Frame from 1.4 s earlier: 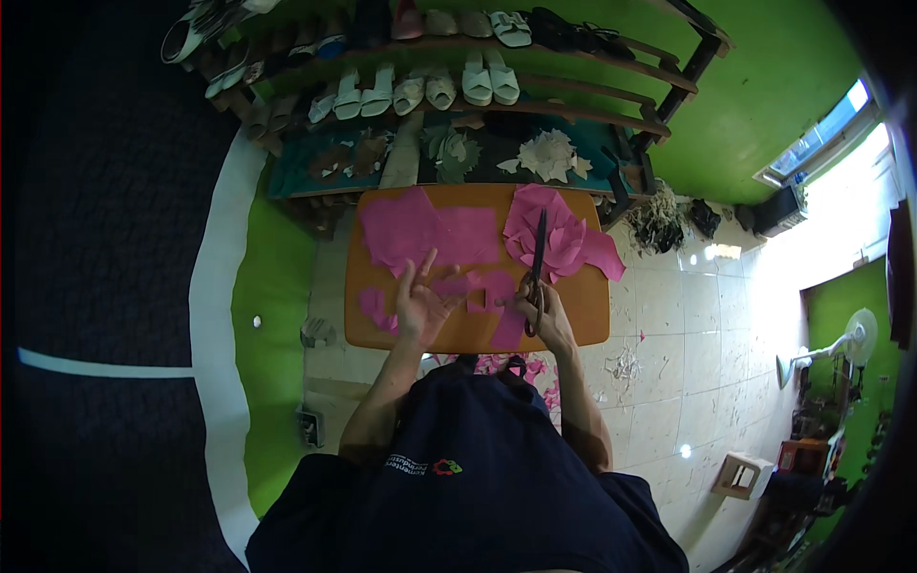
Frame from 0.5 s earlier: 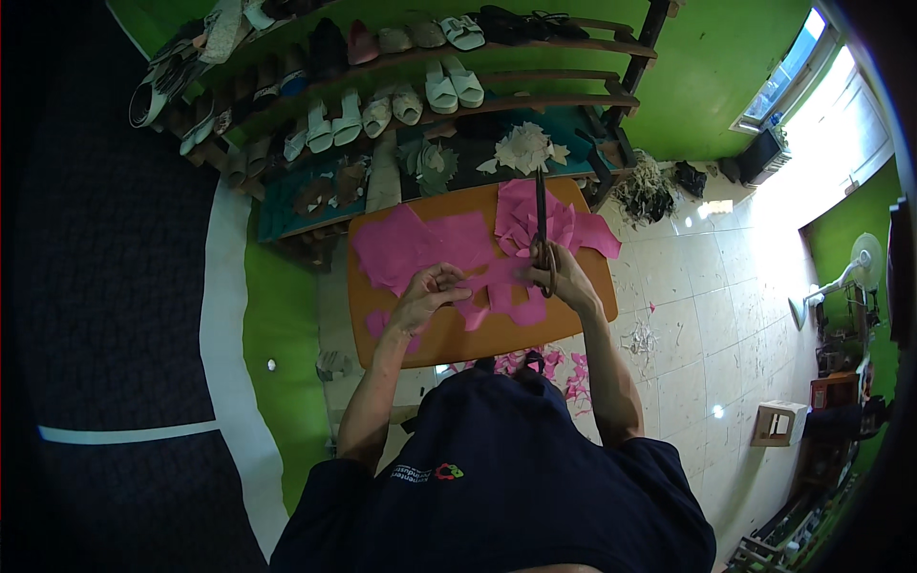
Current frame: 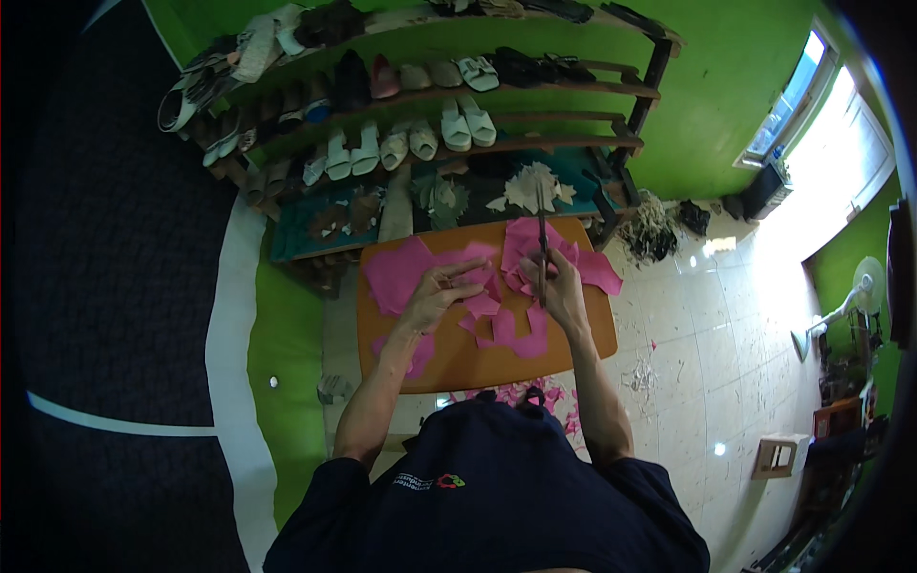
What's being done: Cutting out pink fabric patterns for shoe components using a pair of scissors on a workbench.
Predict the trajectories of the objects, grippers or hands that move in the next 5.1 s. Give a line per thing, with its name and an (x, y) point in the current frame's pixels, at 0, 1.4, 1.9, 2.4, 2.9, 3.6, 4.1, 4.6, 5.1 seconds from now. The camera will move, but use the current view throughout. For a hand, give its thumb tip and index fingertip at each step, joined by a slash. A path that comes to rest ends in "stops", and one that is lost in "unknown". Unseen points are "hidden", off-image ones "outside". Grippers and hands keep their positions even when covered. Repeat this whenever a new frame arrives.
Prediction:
large black scissors: (542, 251) (501, 289) (504, 287) (507, 287) (509, 289) (509, 287) (510, 286) (511, 288) (514, 294)
long pink fabric piece: (480, 275) (490, 252) (491, 250) (492, 247) (494, 247) (494, 247) (493, 249) stops
left hand: (479, 289)/(487, 266) (480, 268)/(485, 223) (481, 266)/(482, 222) (486, 261)/(481, 224) (486, 263)/(482, 225) (486, 257)/(482, 226) (491, 261)/(480, 229) (492, 262)/(480, 231) (491, 260)/(479, 237)
right hand: (524, 265)/(531, 265) (499, 305)/(501, 323) (498, 305)/(508, 324) (498, 304)/(513, 326) (503, 301)/(510, 324) (508, 301)/(515, 323) (507, 299)/(517, 323) (505, 300)/(515, 325) (505, 303)/(514, 335)

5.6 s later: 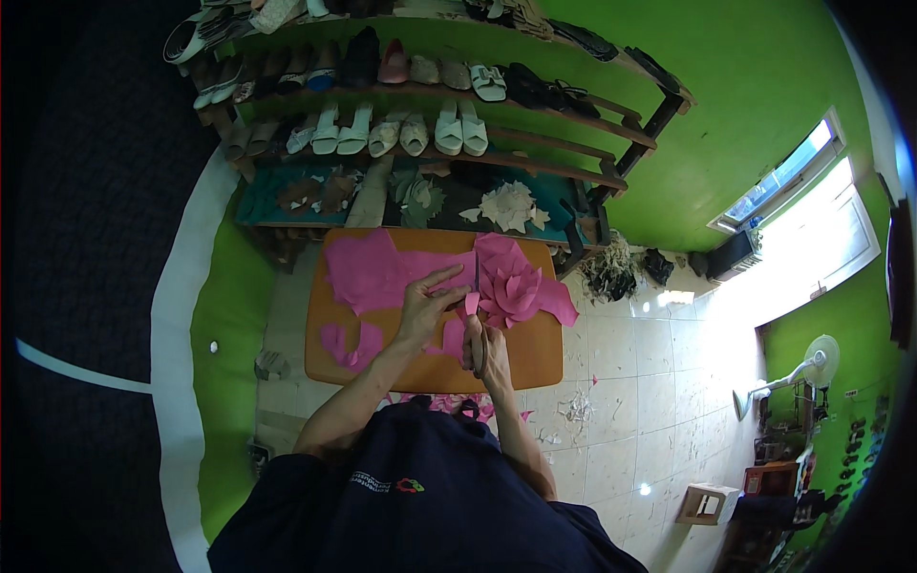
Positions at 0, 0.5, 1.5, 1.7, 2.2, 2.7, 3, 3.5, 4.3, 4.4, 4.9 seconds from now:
large black scissors: (476, 312) (478, 319) (488, 388) (499, 397) (523, 413) (531, 372) (532, 335) (507, 318) (480, 309) (480, 310) (484, 317)
U-shaped pink fabric piece: (451, 341) (451, 341) (451, 341) (451, 341) (481, 341) (507, 349) (524, 310) (517, 265) (479, 261) (480, 261) (491, 271)
left hand: (463, 291)/(460, 266) (464, 298)/(461, 272) (345, 344)/(335, 325) (428, 357)/(432, 347) (455, 369)/(464, 365) (488, 335)/(487, 329) (493, 314)/(486, 296) (491, 273)/(471, 250) (465, 272)/(443, 248) (467, 273)/(445, 249) (473, 284)/(454, 258)
right hand: (469, 317)/(467, 344) (470, 318)/(470, 351) (482, 391)/(484, 409) (492, 401)/(491, 423) (515, 416)/(511, 439) (519, 376)/(516, 393) (524, 344)/(517, 357) (500, 326)/(498, 344) (469, 321)/(475, 337) (469, 322)/(476, 341) (470, 327)/(478, 350)

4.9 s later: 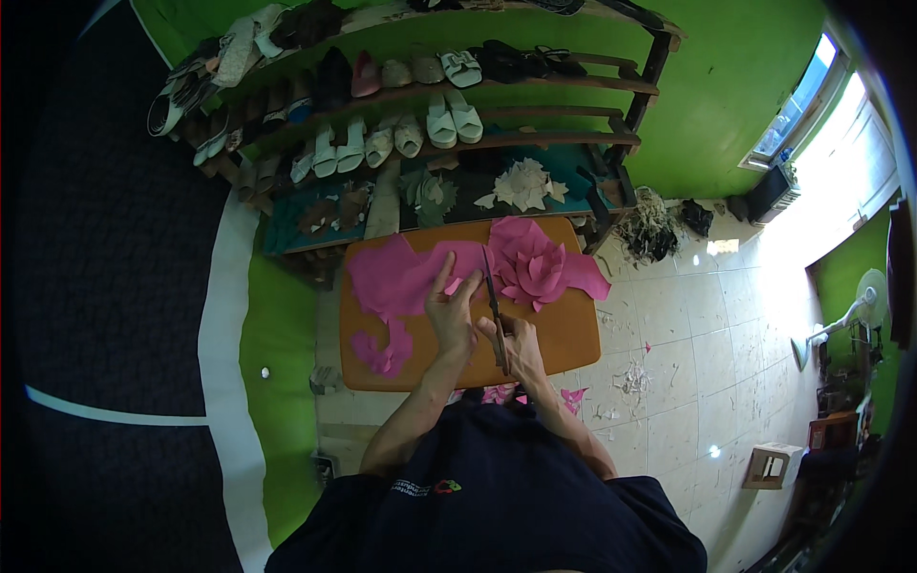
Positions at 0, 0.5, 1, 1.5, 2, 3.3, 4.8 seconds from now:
large black scissors: (494, 308) (502, 324) stops
U-shaped pink fabric piece: (463, 268) (469, 281) (452, 277) (461, 277) (465, 279) (467, 284) (466, 292)
left hand: (475, 277)/(454, 254) (483, 291)/(463, 270) (471, 293)/(464, 266) (480, 293)/(473, 265) (485, 298)/(480, 270) (479, 289)/(468, 266) (474, 293)/(467, 269)
right hand: (478, 321)/(496, 341) (490, 335)/(502, 358) (486, 355)/(502, 370) (486, 349)/(507, 365) (488, 340)/(510, 360) (494, 344)/(501, 360) (499, 349)/(510, 376)

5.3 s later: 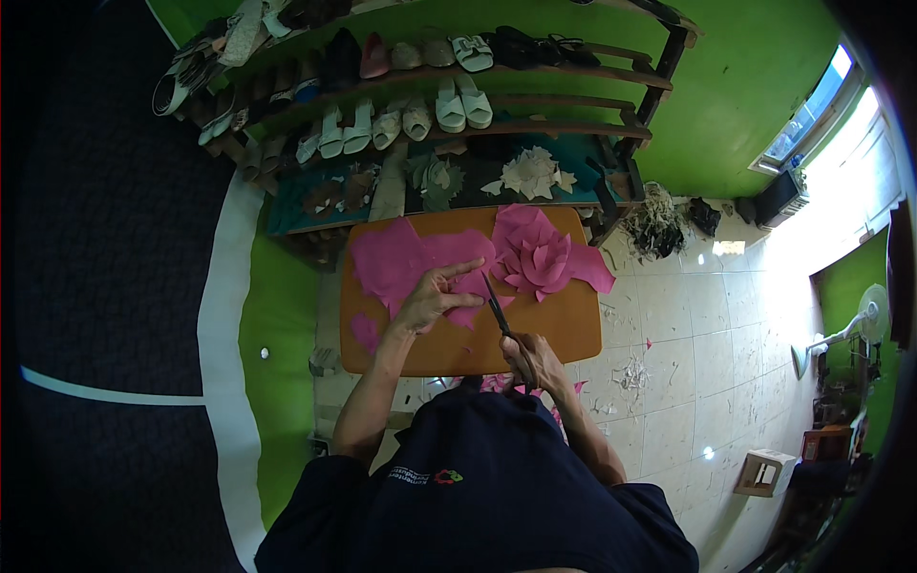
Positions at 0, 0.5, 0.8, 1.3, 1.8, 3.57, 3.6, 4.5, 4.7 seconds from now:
U-shaped pink fabric piece: (470, 278) (469, 279) (469, 283) (471, 281) (476, 288) (488, 299) (488, 299) (469, 288) (469, 287)
left hand: (477, 304)/(482, 264) (478, 305)/(483, 261) (475, 293)/(480, 255) (479, 301)/(482, 265) (485, 290)/(481, 256) (490, 290)/(486, 271) (489, 290)/(486, 271) (476, 283)/(471, 259) (480, 276)/(470, 254)
right hand: (501, 339)/(511, 358) (501, 341)/(515, 359) (503, 345)/(516, 363) (504, 337)/(515, 362) (511, 327)/(516, 358) (499, 314)/(506, 340) (498, 314)/(505, 340) (496, 317)/(509, 346) (493, 322)/(507, 349)

